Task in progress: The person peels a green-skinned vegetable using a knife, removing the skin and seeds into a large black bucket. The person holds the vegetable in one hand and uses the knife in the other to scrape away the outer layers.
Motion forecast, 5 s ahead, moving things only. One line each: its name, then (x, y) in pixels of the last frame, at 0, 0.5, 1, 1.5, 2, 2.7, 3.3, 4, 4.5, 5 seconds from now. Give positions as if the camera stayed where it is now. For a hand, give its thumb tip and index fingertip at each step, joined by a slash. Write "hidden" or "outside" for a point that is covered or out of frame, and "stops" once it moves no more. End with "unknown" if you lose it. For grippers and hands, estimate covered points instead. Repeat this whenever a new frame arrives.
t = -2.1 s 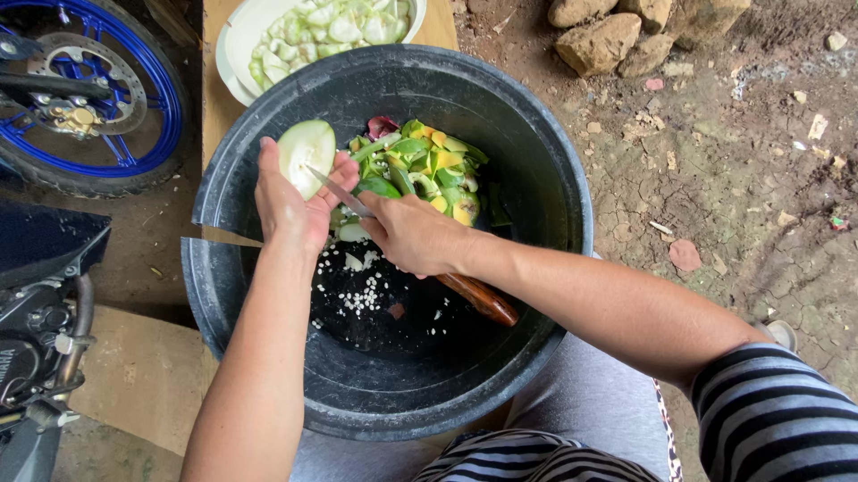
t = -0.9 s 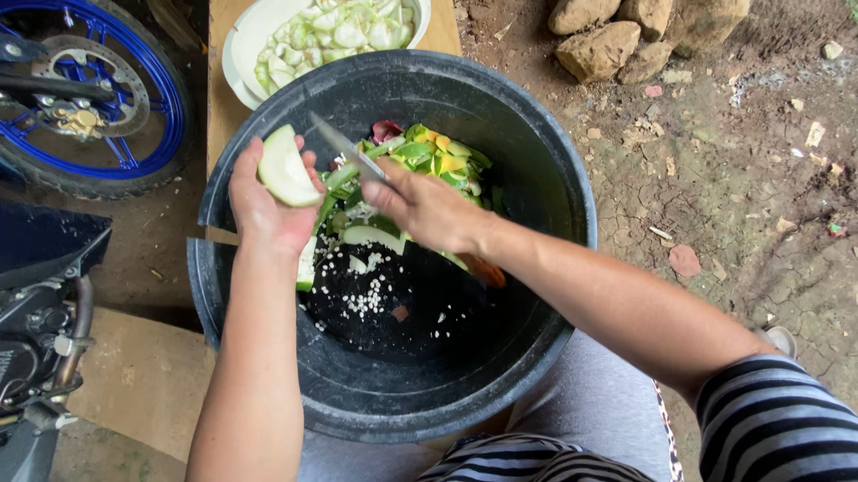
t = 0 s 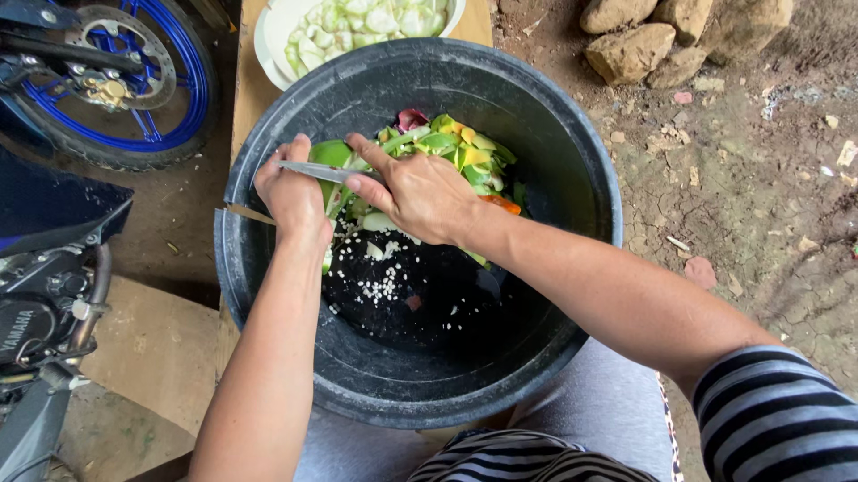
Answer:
wooden-handled knife: (399, 187) (385, 167) (387, 177) (384, 171) (403, 166) (382, 188) (387, 187) (391, 158) (378, 169) (376, 187)
green-skinned gourd piece: (326, 167) (353, 189) (335, 170) (349, 187) (327, 162) (336, 167) (344, 172) (338, 170) (339, 181) (331, 169)
left hand: (299, 134)/(303, 156) (338, 142)/(356, 158) (311, 130)/(325, 150) (334, 144)/(351, 159) (299, 136)/(321, 140) (313, 143)/(315, 163) (319, 141)/(316, 170) (307, 139)/(312, 164) (317, 141)/(331, 155) (306, 142)/(327, 149)
right hand: (352, 184)/(358, 133) (349, 150)/(377, 156) (346, 173)/(357, 127) (352, 148)/(376, 159) (380, 131)/(369, 124) (341, 191)/(366, 142) (346, 185)/(372, 162) (367, 126)/(377, 114) (351, 153)/(367, 169) (332, 190)/(364, 161)

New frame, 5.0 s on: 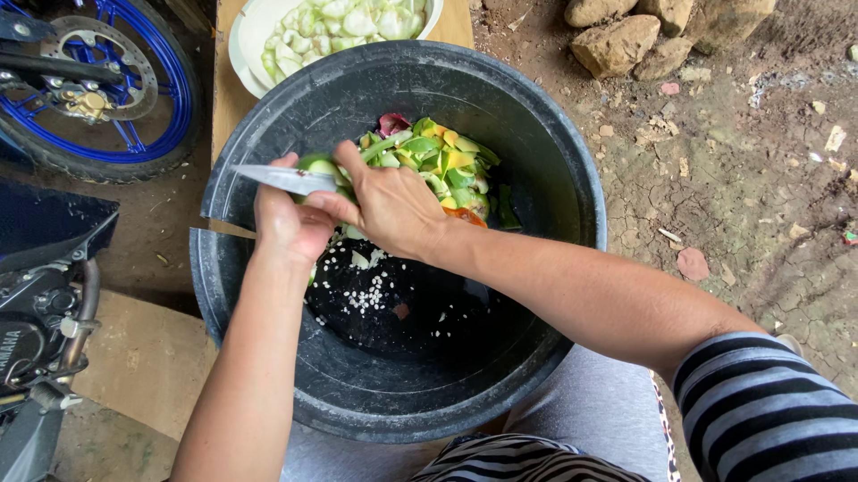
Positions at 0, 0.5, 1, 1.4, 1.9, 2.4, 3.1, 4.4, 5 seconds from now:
wooden-handled knife: (359, 194) (355, 181) (362, 198) (358, 174) (358, 191) (364, 166) (355, 194) (360, 176) (369, 197)
green-skinned gourd piece: (315, 177) (331, 201) (318, 195) (330, 199) (318, 188) (322, 177) (313, 174) (336, 185) (306, 179)
left hand: (288, 151)/(310, 157) (306, 140)/(329, 148) (295, 158)/(302, 162) (299, 144)/(334, 154) (292, 153)/(304, 160) (292, 148)/(320, 144) (280, 144)/(314, 152) (309, 153)/(344, 175) (273, 148)/(289, 165)
right hand: (313, 199)/(346, 168) (321, 175)/(334, 149) (314, 206)/(335, 170) (327, 169)/(339, 127) (313, 193)/(343, 168) (336, 138)/(349, 148) (315, 198)/(330, 159) (332, 170)/(357, 168) (316, 209)/(325, 135)

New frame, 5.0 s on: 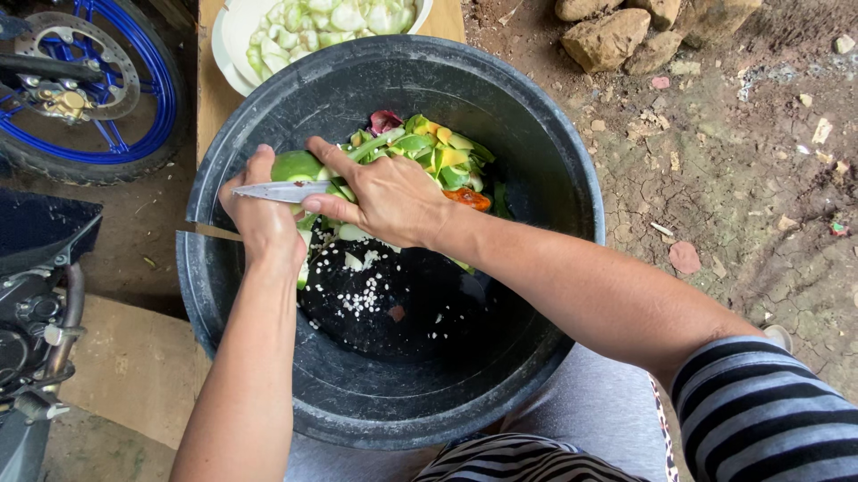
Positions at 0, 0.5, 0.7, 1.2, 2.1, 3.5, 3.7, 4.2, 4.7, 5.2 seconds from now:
wooden-handled knife: (362, 195) (348, 184) (369, 182) (356, 199) (361, 180) (356, 197) (356, 185) (356, 201) (361, 170) (349, 205)
green-skinned gourd piece: (298, 177) (323, 197) (329, 192) (296, 187) (304, 184) (314, 202) (329, 208) (305, 184) (341, 200) (283, 176)
left hand: (262, 146)/(280, 163) (292, 159)/(317, 174) (302, 153)/(318, 182) (251, 160)/(289, 188) (267, 151)/(281, 171) (298, 159)/(329, 166) (300, 164)/(325, 173) (283, 157)/(311, 167) (309, 150)/(340, 153) (232, 154)/(285, 150)
right hand: (307, 208)/(317, 132) (309, 179)/(341, 171) (323, 142)/(319, 157) (306, 214)/(313, 156) (324, 163)/(321, 147) (307, 211)/(330, 170) (314, 191)/(331, 162) (309, 215)/(323, 163) (315, 128)/(320, 147) (300, 214)/(308, 135)

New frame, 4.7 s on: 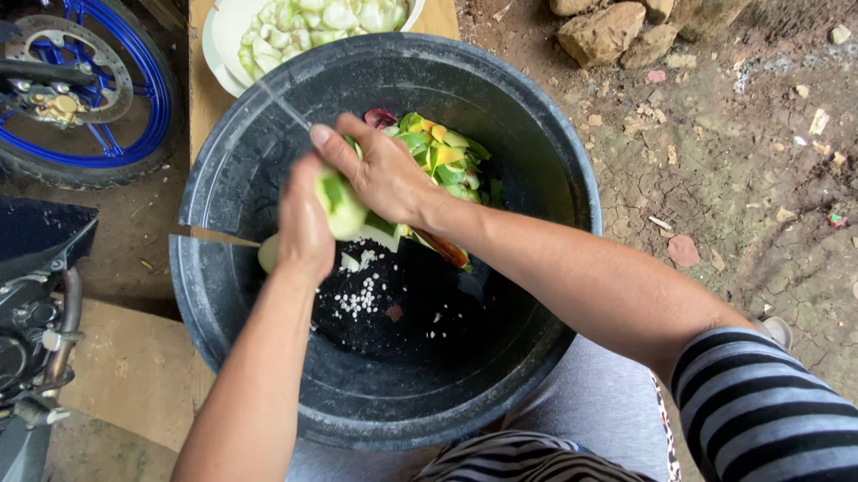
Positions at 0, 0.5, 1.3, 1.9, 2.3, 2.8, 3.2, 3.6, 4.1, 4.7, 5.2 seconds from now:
wooden-handled knife: (359, 171) (347, 207) (361, 190) (357, 162) (349, 197) (353, 184) (350, 170) (398, 170) (432, 181) (442, 152) (438, 157)
green-skinned gourd piece: (339, 201) (282, 177) (318, 184) (345, 200) (295, 170) (311, 171) (331, 204) (226, 140) outside hidden hidden
seedy green-skinned gourd piece: (374, 234) (374, 234) (374, 234) (374, 234) (374, 234) (374, 234) (374, 234) (374, 234) (374, 234) (389, 231) (364, 249)
left hand: (307, 151)/(339, 154) (231, 156)/(284, 152) (287, 156)/(328, 169) (318, 144)/(366, 175) (247, 151)/(302, 149) (266, 148)/(311, 163) (308, 159)/(348, 171) (224, 106)/(241, 114) (327, 6)/outside (384, 250)/(408, 217) (373, 251)/(362, 227)
right hand: (314, 130)/(319, 149) (298, 215)/(306, 137) (311, 196)/(333, 168) (326, 139)/(341, 163) (308, 203)/(320, 139) (314, 182)/(325, 145) (327, 151)/(342, 173) (362, 184)/(375, 156) (405, 182)/(385, 140) (417, 155)/(390, 118) (401, 152)/(391, 131)

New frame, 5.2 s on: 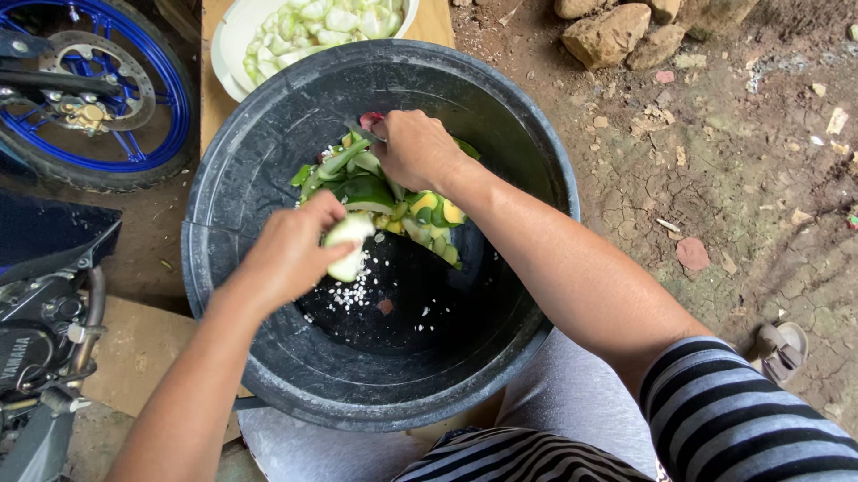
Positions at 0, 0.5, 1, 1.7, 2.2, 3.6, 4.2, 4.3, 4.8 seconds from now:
wooden-handled knife: (416, 154) (369, 136) (385, 171) (373, 195) (371, 210) (358, 232) (404, 191) (402, 186) (375, 200)
seedy green-skinned gourd piece: (349, 245) (275, 131) (271, 171) (278, 167) (273, 169) (268, 145) (287, 174) (262, 167) (263, 164)
left hand: (352, 245)/(341, 222) (215, 105)/(271, 92) (229, 131)/(253, 128) (241, 119)/(254, 123) (222, 117)/(239, 119) (203, 122)/(252, 109) (260, 130)/(279, 135) (221, 124)/(258, 128) (215, 127)/(253, 128)
right hand: (379, 149)/(370, 130) (344, 123)/(344, 108) (354, 178)/(343, 153) (321, 195)/(314, 164) (322, 202)/(320, 195) (305, 202)/(300, 215) (350, 196)/(346, 173) (347, 186)/(353, 166) (334, 189)/(345, 179)

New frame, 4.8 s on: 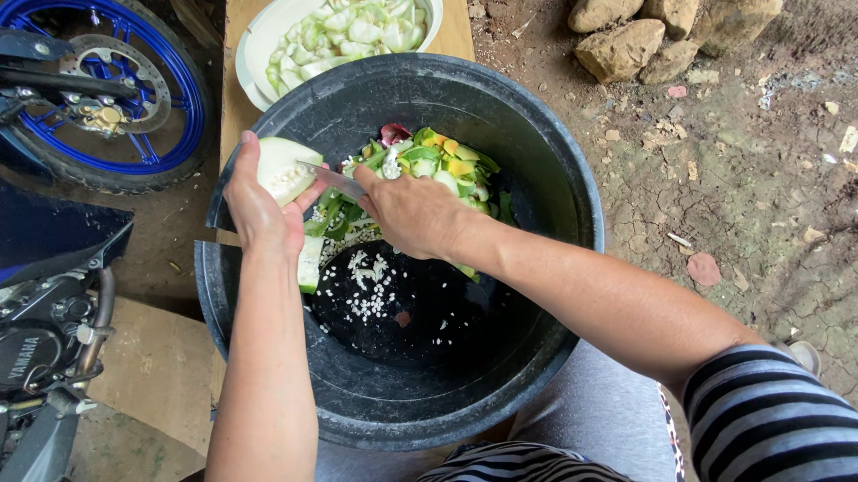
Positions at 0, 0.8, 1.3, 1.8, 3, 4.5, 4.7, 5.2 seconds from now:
wooden-handled knife: (402, 212) (394, 234) (383, 251) (396, 256) (402, 213) (406, 218) (415, 218) (404, 221)
seedy green-skinned gourd piece: (286, 170) (280, 160) (279, 152) (295, 174) (282, 162) (297, 168) (285, 163) (293, 169)
left hand: (244, 134)/(279, 135) (226, 138)/(270, 125) (218, 138)/(285, 118) (239, 127)/(289, 148) (249, 139)/(265, 133) (233, 132)/(279, 132) (218, 133)/(274, 130) (225, 135)/(284, 140)
right hand: (362, 200)/(372, 189) (334, 202)/(346, 196) (330, 211)/(329, 233) (334, 230)/(344, 222) (364, 222)/(339, 197) (397, 218)/(330, 174) (387, 224)/(332, 194) (404, 235)/(338, 175)

